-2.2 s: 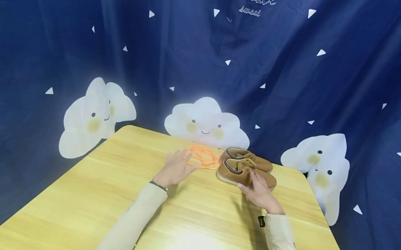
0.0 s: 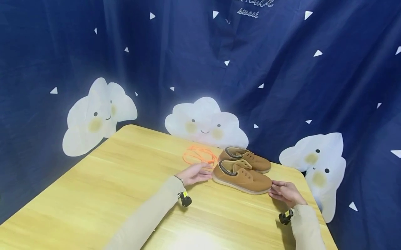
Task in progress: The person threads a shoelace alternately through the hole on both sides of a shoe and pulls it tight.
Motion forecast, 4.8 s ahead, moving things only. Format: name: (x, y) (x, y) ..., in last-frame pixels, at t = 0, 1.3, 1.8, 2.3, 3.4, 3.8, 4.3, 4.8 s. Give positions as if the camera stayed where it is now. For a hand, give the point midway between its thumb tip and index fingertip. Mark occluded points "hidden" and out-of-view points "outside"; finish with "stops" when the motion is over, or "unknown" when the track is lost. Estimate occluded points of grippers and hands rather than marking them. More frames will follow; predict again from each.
brown leather shoe: (242, 178) (212, 194) (207, 196) stops
orange shoelace: (200, 156) (200, 156) (200, 156) (200, 156) (200, 156) (202, 155) (206, 162) (211, 169)
left hand: (209, 168) (186, 192) (178, 191) (178, 192) (192, 166) (194, 163) (205, 164) (209, 168)
right hand: (272, 186) (241, 204) (235, 206) (236, 206) (222, 176) (218, 175) (213, 169) (212, 168)

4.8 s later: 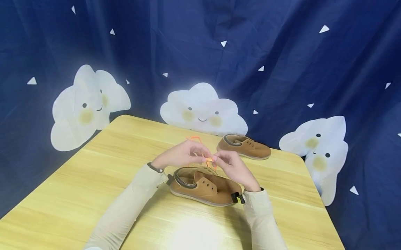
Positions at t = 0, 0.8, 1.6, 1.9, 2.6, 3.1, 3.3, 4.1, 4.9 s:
orange shoelace: (210, 162) (220, 164) (224, 178) (224, 179) (227, 178) (220, 196) (218, 196) (217, 208) (216, 208)
left hand: (208, 161) (197, 158) (201, 164) (203, 168) (194, 164) (206, 175) (208, 176) (213, 173) (218, 180)
right hand: (211, 161) (234, 167) (221, 166) (211, 173) (230, 184) (210, 180) (210, 181) (214, 197) (210, 196)

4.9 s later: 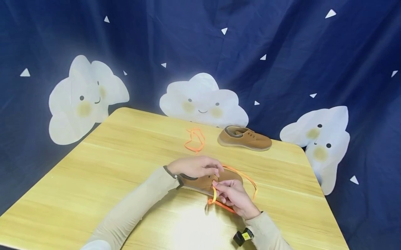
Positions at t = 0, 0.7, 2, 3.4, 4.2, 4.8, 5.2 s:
orange shoelace: (217, 201) (215, 200) (213, 190) (213, 189) (213, 190) (213, 187) (213, 186)
left hand: (219, 173) (218, 173) (217, 165) (207, 159) (211, 161) (213, 161) (210, 166)
right hand: (212, 188) (211, 187) (215, 182) (215, 171) (213, 168) (215, 160) (215, 160)

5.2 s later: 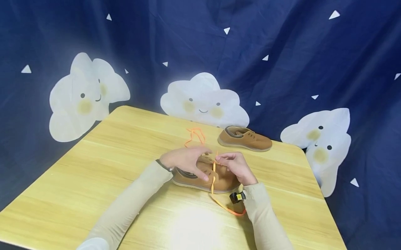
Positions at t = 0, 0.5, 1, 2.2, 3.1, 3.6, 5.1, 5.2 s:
orange shoelace: (213, 186) (214, 183) (216, 177) (216, 165) (214, 165) (214, 165) (213, 173) (213, 173)
left hand: (210, 166) (206, 172) (206, 171) (205, 171) (203, 171) (204, 174) (223, 160) (224, 162)
right hand: (215, 160) (216, 157) (222, 148) (236, 140) (235, 146) (237, 142) (215, 156) (218, 156)

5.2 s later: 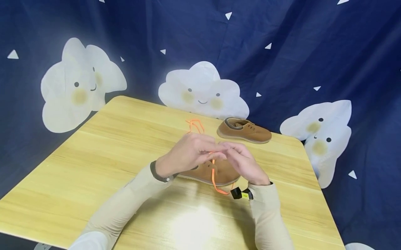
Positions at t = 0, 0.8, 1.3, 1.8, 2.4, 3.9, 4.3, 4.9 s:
left hand: (225, 156) (222, 154) (207, 165) (202, 165) (204, 164) (208, 164) (210, 161) (216, 140)
right hand: (218, 149) (220, 158) (215, 164) (217, 171) (215, 170) unknown

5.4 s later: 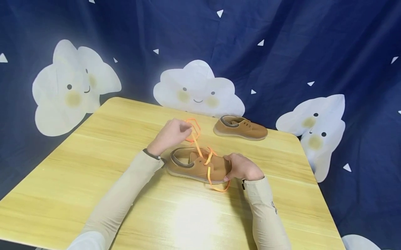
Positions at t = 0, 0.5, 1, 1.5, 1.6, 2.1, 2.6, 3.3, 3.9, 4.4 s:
orange shoelace: (207, 159) (208, 160) (209, 162) (214, 166) (214, 165) (217, 162) (216, 159) (214, 159) (217, 152) (215, 155)
left hand: (190, 131) (188, 143) (205, 142) (209, 161) (208, 163) (212, 164) (213, 164) (215, 158) (213, 159) (216, 154)
right hand: (222, 174) (218, 170) (210, 185) (213, 169) (213, 168) (220, 158) (219, 151) (221, 145) (222, 146) (221, 140)

